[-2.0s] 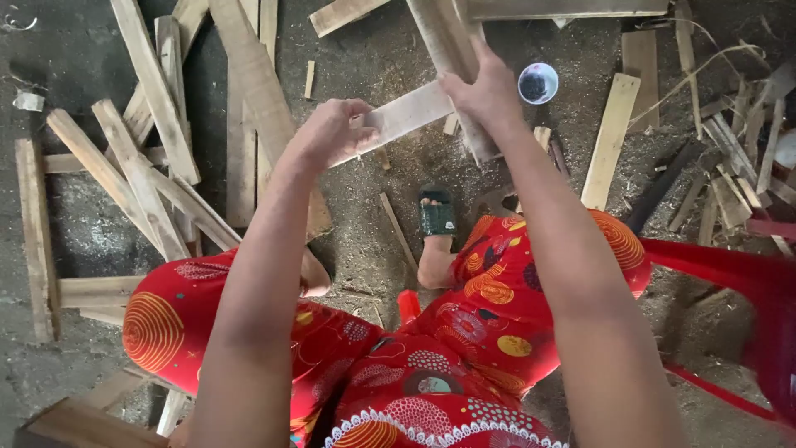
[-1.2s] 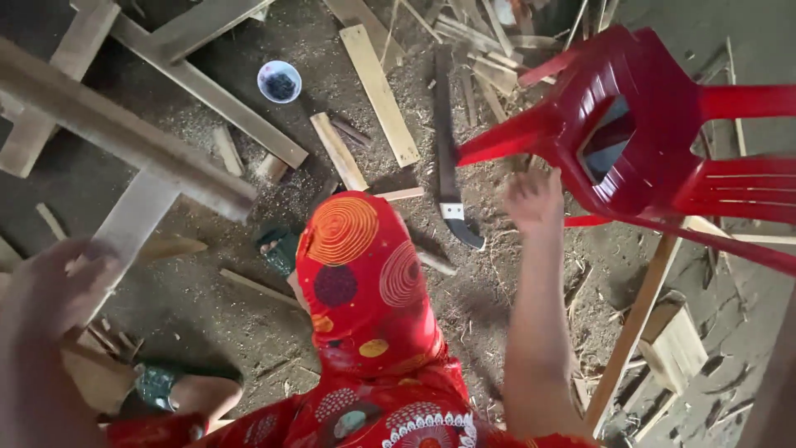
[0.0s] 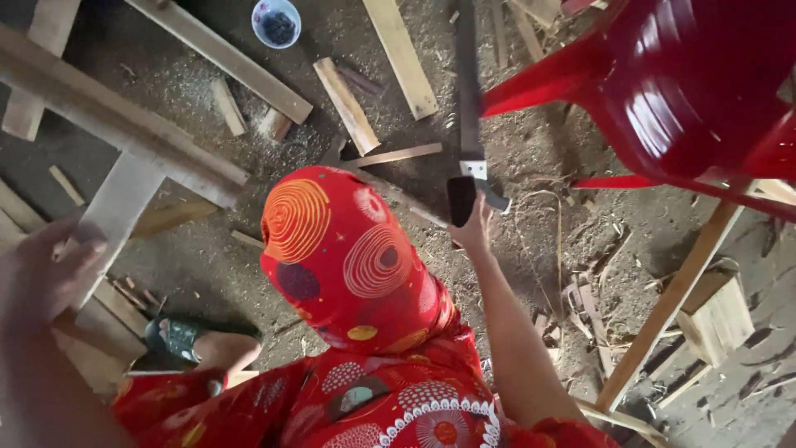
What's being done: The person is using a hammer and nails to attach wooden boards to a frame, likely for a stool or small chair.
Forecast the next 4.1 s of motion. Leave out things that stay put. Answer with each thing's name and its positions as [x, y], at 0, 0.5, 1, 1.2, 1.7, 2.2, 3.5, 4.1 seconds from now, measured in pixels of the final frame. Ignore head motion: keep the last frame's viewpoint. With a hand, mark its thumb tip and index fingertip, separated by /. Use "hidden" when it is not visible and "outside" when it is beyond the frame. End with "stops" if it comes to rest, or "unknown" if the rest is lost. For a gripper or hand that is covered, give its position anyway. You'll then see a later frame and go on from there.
wooden frame: [121, 202] [115, 203] [111, 207] [117, 198] [113, 202] [113, 207] [131, 221] [117, 234]
red plastic chair: [696, 93] [696, 93] [696, 93] [696, 93] [696, 93] [696, 93] outside outside
black smartphone: [461, 200] [462, 202] [462, 212] [462, 212] [459, 206] [459, 219] [459, 219] hidden
left hand: [99, 242]/[94, 245] [97, 242]/[95, 232] [96, 243]/[91, 231] [102, 240]/[100, 232] [101, 239]/[94, 231] [97, 244]/[95, 231] [114, 260]/[112, 252] [119, 270]/[118, 270]
right hand: [452, 226]/[483, 187] [448, 219]/[470, 190] [537, 201]/[523, 198] [462, 221]/[474, 209] [447, 215]/[480, 206] [641, 172]/[612, 150] outside outside

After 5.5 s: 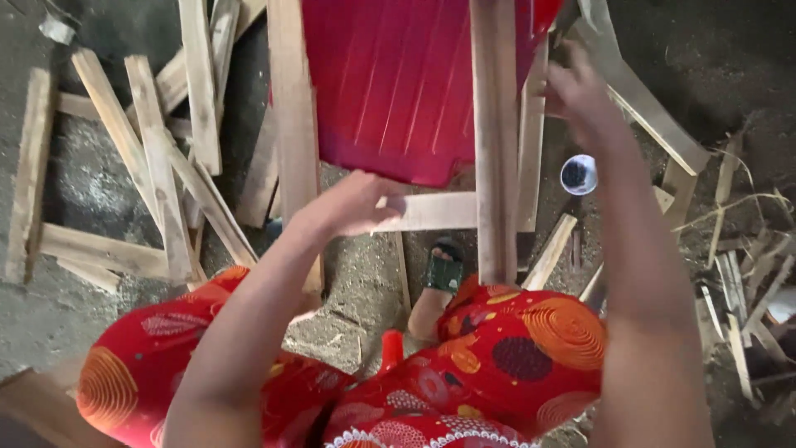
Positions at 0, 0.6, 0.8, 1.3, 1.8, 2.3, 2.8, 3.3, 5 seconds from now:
wooden frame: [410, 212] [403, 205] [400, 201] [392, 205] [402, 196] [400, 208] [398, 210] [397, 211] [420, 201]
left hand: [394, 214]/[403, 215] [408, 209]/[414, 200] [406, 206]/[410, 189] [387, 278]/[391, 292] [419, 212]/[414, 188] [414, 225]/[412, 201] [414, 223]/[416, 208] [417, 230]/[413, 209] [403, 278]/[393, 285]
right hand: [551, 71]/[547, 51] [426, 237]/[414, 194] [416, 228]/[409, 184] [420, 225]/[413, 188] [415, 225]/[414, 189] [413, 233]/[413, 197] [409, 237]/[408, 195] [410, 234]/[406, 197] outside

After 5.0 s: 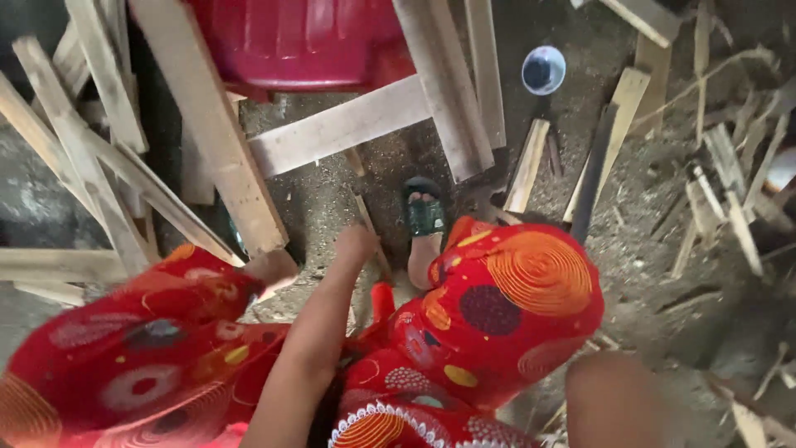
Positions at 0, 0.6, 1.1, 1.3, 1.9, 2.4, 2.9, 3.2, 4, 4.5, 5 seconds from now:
wooden frame: [342, 126] [342, 126] [335, 137] [326, 143] [331, 147] [328, 146] [323, 149] [326, 146] stops
left hand: [372, 234]/[364, 244] [349, 196]/[310, 164] [352, 159]/[357, 153] [350, 163]/[357, 167] [358, 161]/[338, 138] [363, 163]/[345, 140] [344, 192]/[337, 212] [356, 178]/[310, 127] [331, 178]/[317, 138] [314, 155]/[312, 104] [331, 171]/[331, 125]
right hand: [591, 389]/[595, 396] [533, 101]/[526, 71] [433, 110]/[433, 67] [425, 118]/[423, 80] [437, 115]/[435, 84] [437, 113]/[434, 83] [431, 122]/[429, 92] [422, 129]/[418, 92] [419, 126]/[415, 97] [418, 123]/[423, 98] [415, 131]/[413, 93]

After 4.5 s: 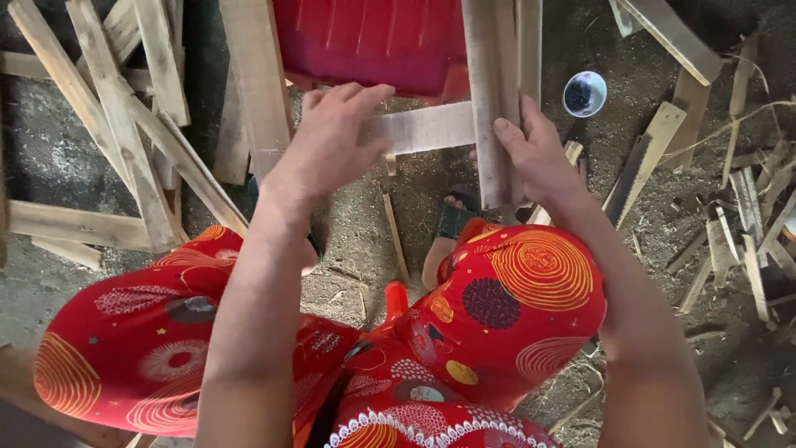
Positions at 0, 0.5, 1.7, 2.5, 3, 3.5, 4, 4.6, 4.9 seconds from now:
wooden frame: [398, 132] [401, 133] [392, 154] [397, 144] [407, 130] [402, 123] [381, 125] [379, 134] [379, 134]
small metal nail: hidden hidden hidden hidden hidden hidden [402, 122] [388, 118] [385, 124]
left hand: [389, 139]/[394, 89] [391, 159]/[401, 113] [378, 157]/[403, 108] [385, 167]/[404, 111] [398, 163]/[405, 100] [392, 157]/[402, 104] [369, 120]/[382, 88] [393, 126]/[382, 120] [397, 129]/[386, 129]
right hand: [496, 120]/[497, 97] [494, 128]/[495, 90] [585, 94]/[589, 89] [603, 87]/[597, 86] [632, 65]/[624, 59] [515, 149]/[494, 146] [408, 126]/[397, 132] [399, 119]/[383, 118] [393, 121]/[379, 124]

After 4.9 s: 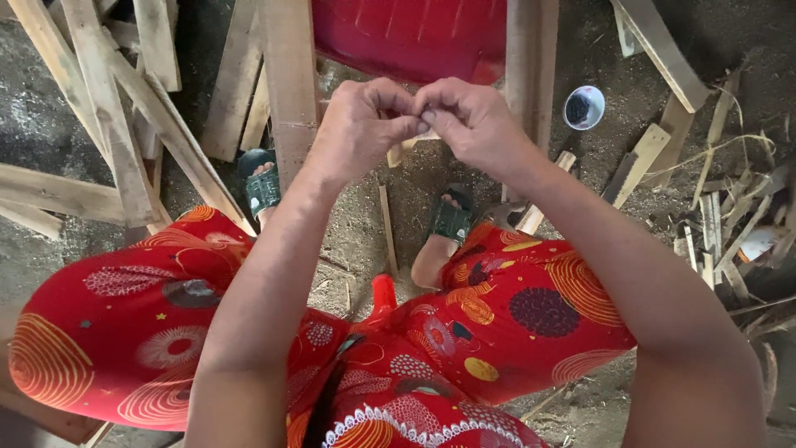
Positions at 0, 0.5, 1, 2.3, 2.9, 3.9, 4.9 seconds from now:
wooden frame: [408, 128] [416, 121] [415, 124] [425, 113] [404, 111] [415, 120] [406, 121]
claw hammer with wooden handle: [496, 266] [496, 266] [496, 266] [496, 266] [496, 266] [647, 286] [462, 232]
small metal nail: [419, 118] [413, 102] [420, 113] hidden hidden hidden hidden
left hand: [431, 125]/[419, 123] [411, 113]/[411, 109] [423, 121]/[421, 123] [424, 111]/[417, 114] [388, 117]/[388, 116] [412, 123]/[406, 123] [411, 118]/[401, 126]
right hand: [427, 116]/[415, 118] [428, 154]/[429, 89] [423, 150]/[432, 96] [528, 102]/[519, 87] [550, 327]/[546, 316] [612, 302]/[617, 307] [432, 232]/[463, 164]

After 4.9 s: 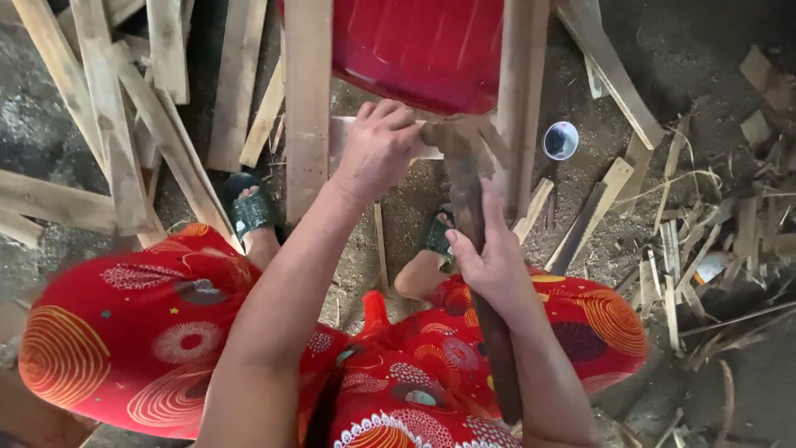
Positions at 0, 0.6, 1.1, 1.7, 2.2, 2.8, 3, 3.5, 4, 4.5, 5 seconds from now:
claw hammer with wooden handle: [475, 236] [484, 236] [475, 240] [494, 236] [504, 236] [486, 250] [486, 251] [490, 249] [479, 251] stops
left hand: [425, 134]/[415, 141] [426, 136]/[411, 145] [425, 142]/[411, 145] [427, 141]/[419, 144] [423, 147]/[418, 144] [415, 196]/[390, 166] [427, 171]/[411, 164] [426, 166]/[434, 157] [427, 166]/[435, 161] [405, 177]/[401, 197] [411, 169]/[406, 165]
right hand: [449, 235]/[479, 173] [462, 235]/[488, 163] [448, 233]/[474, 172] [472, 235]/[507, 166] [480, 225]/[508, 165] [463, 221]/[491, 167] [462, 223]/[489, 170] [461, 225]/[491, 168] [455, 231]/[481, 178] [456, 235]/[481, 181] [448, 238]/[477, 184]

